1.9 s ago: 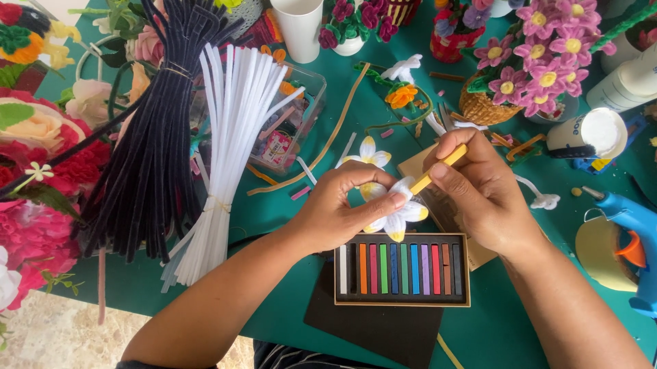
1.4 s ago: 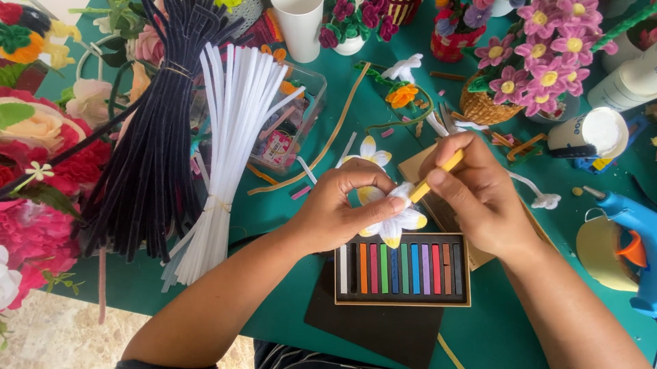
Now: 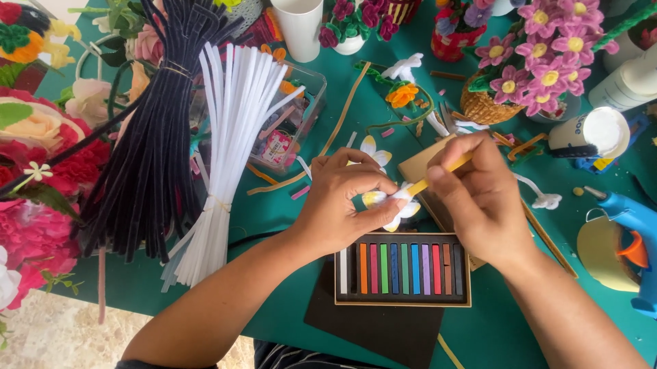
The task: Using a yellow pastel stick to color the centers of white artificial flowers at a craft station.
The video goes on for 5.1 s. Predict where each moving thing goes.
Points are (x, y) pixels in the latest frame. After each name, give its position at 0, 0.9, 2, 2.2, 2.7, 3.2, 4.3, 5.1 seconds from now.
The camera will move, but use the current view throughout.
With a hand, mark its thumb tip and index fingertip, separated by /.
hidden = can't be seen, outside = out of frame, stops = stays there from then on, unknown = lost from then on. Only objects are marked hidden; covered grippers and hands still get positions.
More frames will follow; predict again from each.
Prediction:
white pipe-cleaner flower with yellow tips: (394, 205) (394, 211) (393, 215) (393, 217) (393, 219) (394, 212) (394, 209) (395, 216)
left hand: (401, 207)/(398, 198) (403, 209)/(398, 202) (402, 205)/(401, 205) (399, 204)/(400, 208) (401, 206)/(403, 210) (404, 209)/(397, 204) stops
right hand: (435, 171)/(442, 167) (429, 179)/(436, 173) (441, 180)/(451, 175) (450, 169)/(459, 167) (442, 173)/(454, 169) (434, 176)/(440, 170) (427, 179)/(428, 172) (446, 177)/(455, 172)

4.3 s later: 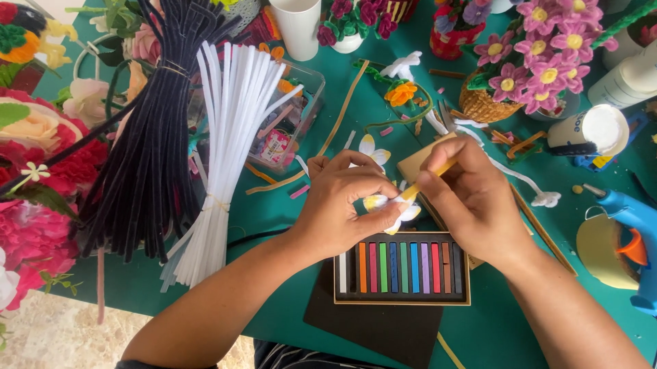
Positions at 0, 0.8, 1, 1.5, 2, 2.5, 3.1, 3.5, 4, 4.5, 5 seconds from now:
white pipe-cleaner flower with yellow tips: (393, 208) (394, 215) (394, 218) (392, 212) (393, 207) (395, 210) (377, 159) (369, 139) (357, 136) (358, 137) (349, 139)
yellow pastel stick: (428, 179) (447, 179) (450, 171) (444, 169) (433, 171) (437, 177) (453, 160) (462, 171) (463, 155) (470, 132) (455, 147)
left hand: (402, 208)/(398, 199) (401, 206)/(400, 203) (400, 206)/(402, 207) (402, 208)/(394, 201) (401, 208)/(395, 203) (402, 209)/(399, 202) (367, 150)/(373, 148) (348, 132)/(362, 121) (303, 117)/(340, 129) (287, 114)/(346, 122) (318, 121)/(335, 123)
right hand: (425, 177)/(426, 171) (444, 176)/(454, 171) (450, 167)/(461, 162) (443, 165)/(451, 164) (428, 170)/(431, 167) (435, 175)/(440, 168) (445, 159)/(446, 164) (456, 173)/(448, 168) (466, 160)/(462, 165) (465, 144)/(448, 138) (452, 163)/(438, 156)

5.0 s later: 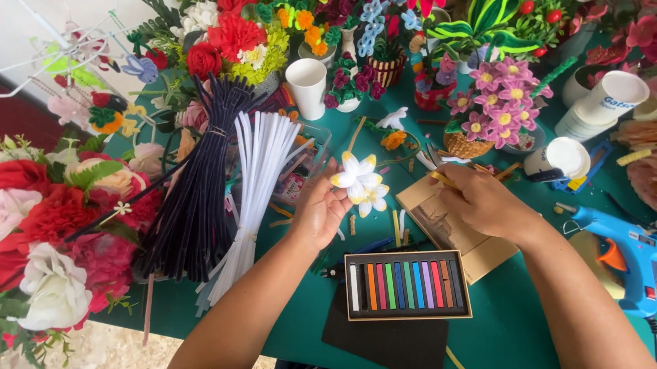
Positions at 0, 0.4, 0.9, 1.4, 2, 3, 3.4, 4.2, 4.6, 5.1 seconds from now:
white pipe-cleaner flower with yellow tips: (356, 175) (356, 171) (357, 170) (350, 168) (354, 172) (386, 199) stops
yellow pastel stick: (443, 179) (446, 183) (441, 177) (436, 183) (433, 179) (398, 200) stops
left hand: (331, 162)/(344, 164) (344, 172)/(345, 147) (345, 173)/(343, 144) (342, 172)/(344, 147) (349, 177)/(348, 147) (374, 200)/(383, 182) (374, 198)/(381, 177) (372, 199)/(378, 171) (372, 199)/(377, 169) (369, 197)/(374, 164)
right hand: (442, 192)/(431, 188) (445, 196)/(436, 191) (445, 181)/(433, 177) (438, 190)/(430, 181) (437, 186)/(426, 172) (407, 213)/(402, 191) (407, 216)/(400, 195) (405, 213)/(398, 194) (405, 215)/(398, 197) (406, 220)/(402, 205)

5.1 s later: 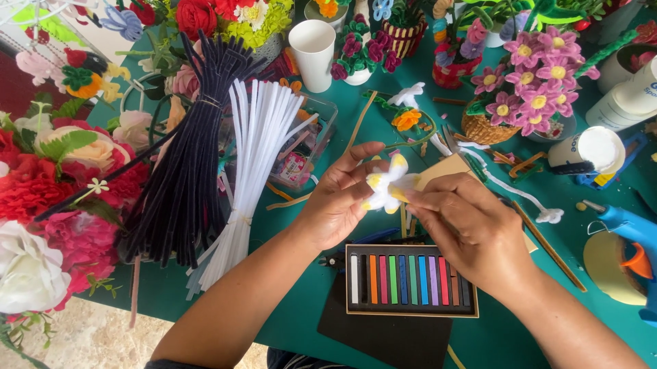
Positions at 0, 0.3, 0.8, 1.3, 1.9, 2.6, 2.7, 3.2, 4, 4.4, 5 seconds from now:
yellow pastel stick: (403, 196) (404, 194) (404, 194) (416, 198) (423, 192) (422, 187) stops
right hand: (415, 214)/(411, 196) (415, 212)/(411, 193) (410, 209)/(409, 193) (416, 210)/(415, 193) (426, 203)/(423, 187) (430, 204)/(421, 186) (424, 212)/(420, 198) (432, 204)/(422, 188) (431, 209)/(423, 192) (423, 207)/(419, 192) (422, 209)/(419, 195)

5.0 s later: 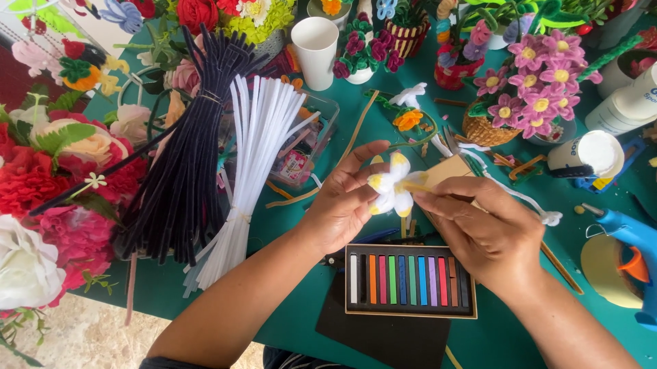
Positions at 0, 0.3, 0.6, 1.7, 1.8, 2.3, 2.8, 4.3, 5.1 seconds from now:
white pipe-cleaner flower with yellow tips: (395, 184) (394, 184) (395, 186) (399, 190) (398, 188) (398, 185) (385, 176) (389, 180) (398, 187)
yellow pastel stick: (422, 189) (417, 190) (437, 185) (421, 191) (422, 186) (420, 187) (438, 175) (431, 183) (421, 187)
left hand: (380, 189)/(384, 146) (375, 187)/(384, 144) (380, 180)/(388, 145) (382, 189)/(395, 154) (383, 188)/(395, 156) (381, 186)/(392, 152) (373, 181)/(380, 142) (375, 176)/(389, 151) (383, 186)/(396, 174)
right hand: (425, 211)/(423, 197) (427, 215)/(422, 199) (453, 198)/(443, 188) (438, 215)/(426, 199) (438, 205)/(427, 191) (431, 210)/(423, 193) (456, 192)/(446, 181) (449, 197)/(435, 192) (432, 207)/(426, 193)

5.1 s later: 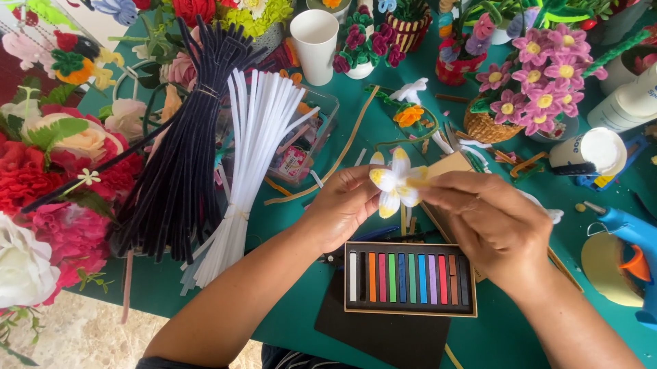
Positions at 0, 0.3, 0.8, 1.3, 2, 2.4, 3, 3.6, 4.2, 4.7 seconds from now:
white pipe-cleaner flower with yellow tips: (398, 183) (398, 183) (394, 181) (395, 182) (396, 185) (397, 188) (396, 189) (393, 185) (391, 187) (373, 167)
yellow pastel stick: (423, 183) (420, 184) (427, 181) (430, 178) (427, 184) (416, 185) (416, 185) (430, 177) (413, 188) (465, 154)
left hand: (383, 182)/(397, 170) (384, 183)/(395, 172) (381, 179)/(393, 167) (380, 181)/(391, 167) (381, 176)/(397, 171) (383, 183)/(400, 175) (383, 183)/(402, 177) (384, 182)/(396, 171) (380, 179)/(397, 172) (358, 164)/(368, 146)
right hand: (434, 204)/(427, 190) (429, 209)/(422, 194) (438, 200)/(428, 186) (447, 196)/(435, 185) (448, 198)/(429, 191) (432, 205)/(420, 191) (430, 207)/(422, 189) (452, 189)/(436, 184) (432, 213)/(420, 197) (471, 165)/(460, 139)

